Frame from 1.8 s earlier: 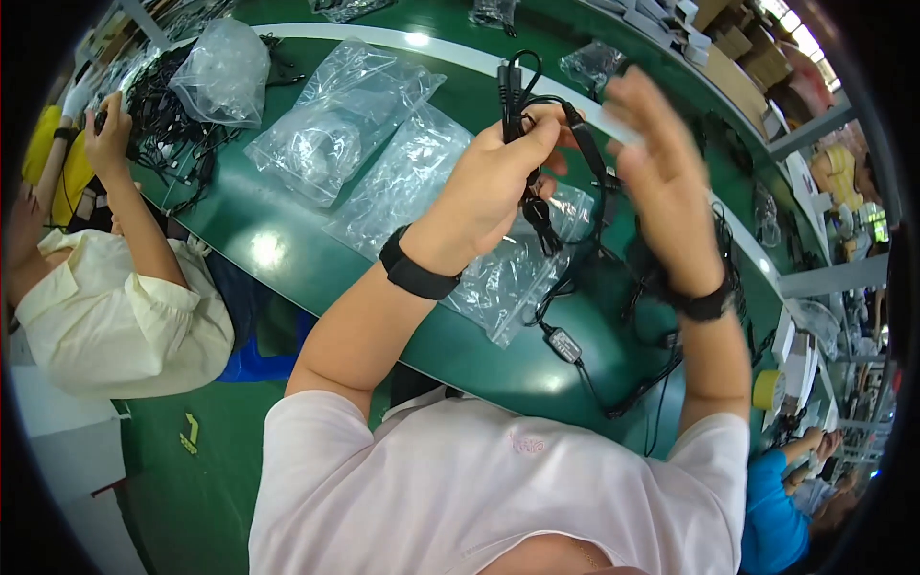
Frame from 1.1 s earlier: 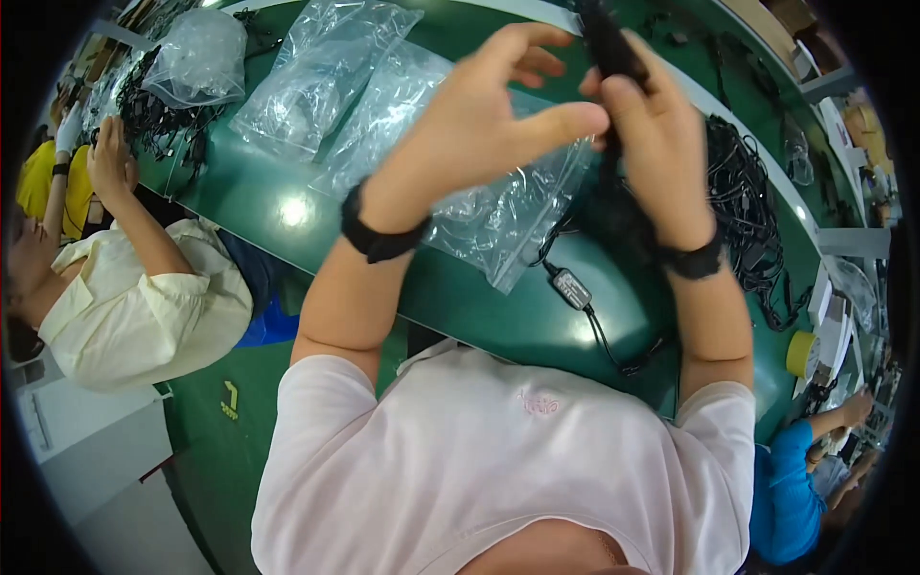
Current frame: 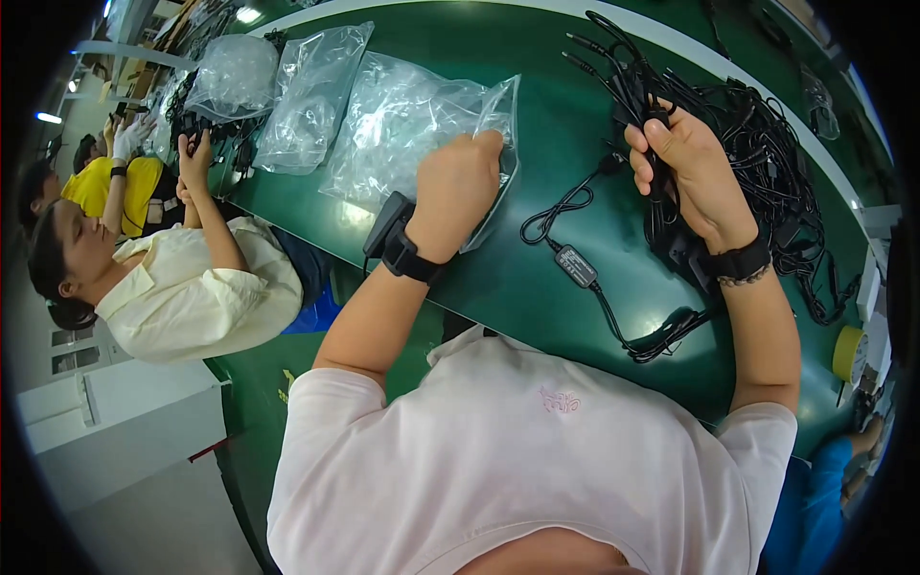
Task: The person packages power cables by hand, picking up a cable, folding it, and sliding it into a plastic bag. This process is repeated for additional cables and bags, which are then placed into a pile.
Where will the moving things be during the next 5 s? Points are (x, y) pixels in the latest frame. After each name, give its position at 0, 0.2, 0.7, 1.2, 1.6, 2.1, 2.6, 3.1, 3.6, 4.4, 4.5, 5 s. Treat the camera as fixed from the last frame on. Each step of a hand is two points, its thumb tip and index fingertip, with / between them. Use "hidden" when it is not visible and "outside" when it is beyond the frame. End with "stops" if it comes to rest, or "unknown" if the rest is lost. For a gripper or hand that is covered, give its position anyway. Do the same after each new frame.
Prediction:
black folded power cable: (644, 115) (660, 103) (791, 56) (702, 43) (731, 50) (659, 75) (613, 87) (570, 92) (532, 98) (445, 69) (430, 92) (578, 111)
small clear plastic bag: (482, 129) (517, 113) (613, 11) (628, 110) (650, 83) (546, 59) (519, 58) (539, 107) (501, 57) (451, 62) (440, 85) (589, 121)
large clear zip bag of small bags: (417, 144) (519, 174) stops
left hand: (495, 154)/(496, 136) (512, 128)/(518, 114) outside (627, 21)/outside (590, 57)/outside (522, 58)/(502, 36) (516, 57)/(511, 47) (572, 134)/(581, 117) (550, 110)/(552, 100) (559, 130)/(560, 122) (575, 145)/(577, 136) (537, 62)/(542, 60)
right hand: (645, 118)/(631, 112) (659, 103)/(638, 88) (823, 87)/(755, 8) (754, 84)/(687, 23) (741, 36)/(711, 7) (687, 119)/(659, 49) (662, 124)/(638, 70) (586, 147)/(576, 132) (599, 157)/(560, 71) (589, 150)/(573, 114) (596, 151)/(584, 119) (632, 152)/(654, 26)

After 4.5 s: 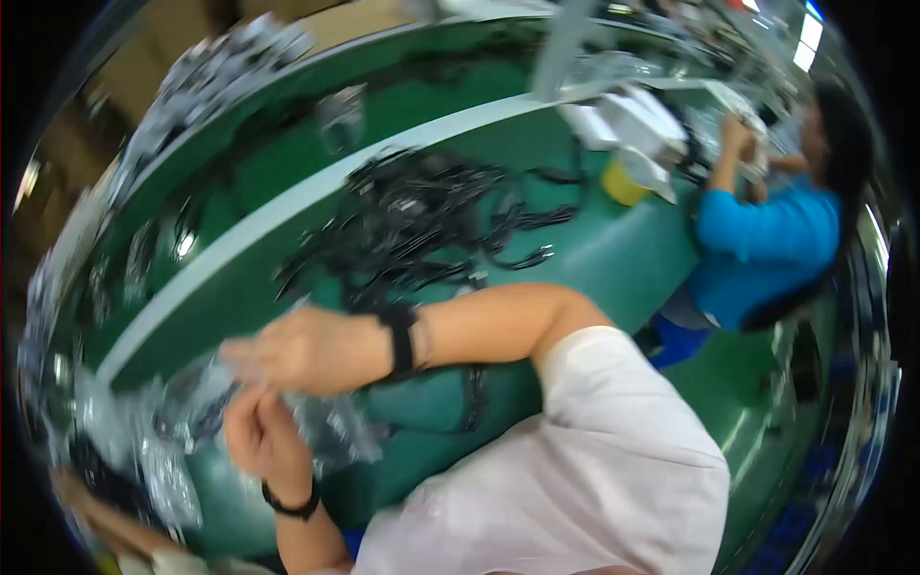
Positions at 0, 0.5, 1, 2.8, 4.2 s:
black folded power cable: (194, 410) (226, 384) (155, 238) (142, 294) (142, 294)
small clear plastic bag: (194, 400) (233, 385) (151, 238) (139, 293) (139, 293)
black cable with inline adapter: hidden hidden (234, 364) (69, 472) (213, 365)
left hand: (259, 392)/(256, 384) (194, 370)/(197, 362) (196, 370)/(178, 364) (112, 379)/(108, 356) (201, 339)/(195, 322)
right hand: (277, 376)/(248, 369) (278, 367)/(194, 293) (206, 151)/(195, 148) unknown

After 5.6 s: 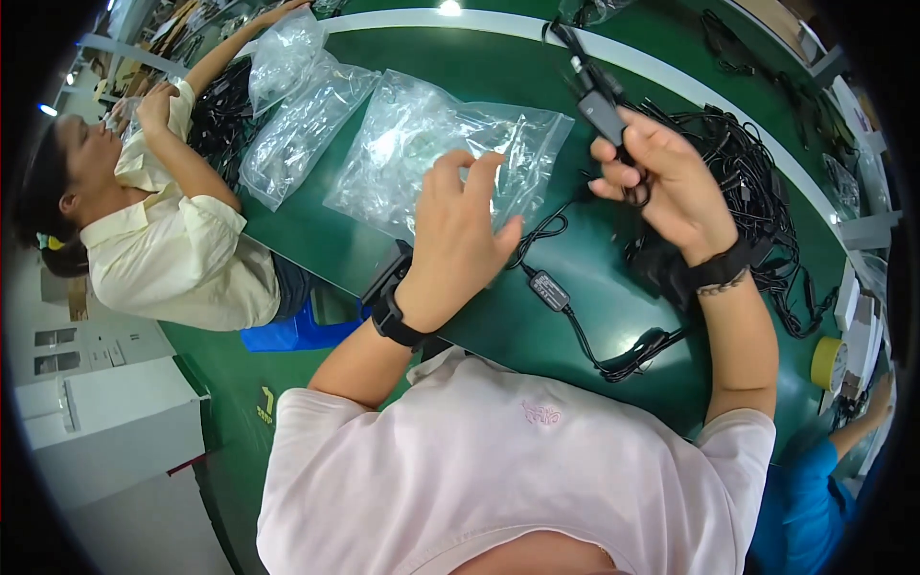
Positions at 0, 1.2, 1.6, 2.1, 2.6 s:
black cable with inline adapter: (601, 115) (560, 122) (595, 80) (602, 115) (631, 53)
small clear plastic bag: hidden (493, 140) (506, 111) (510, 44) outside
large clear zip bag of small bags: (438, 158) (455, 106) stops
left hand: (508, 211)/(493, 158) (498, 161)/(499, 153) (496, 67)/(492, 73) (589, 76)/(585, 73) (574, 49)/(568, 44)
right hand: (631, 124)/(594, 112) (569, 123)/(553, 112) (628, 108)/(599, 72) (627, 142)/(616, 105) (669, 59)/(631, 52)

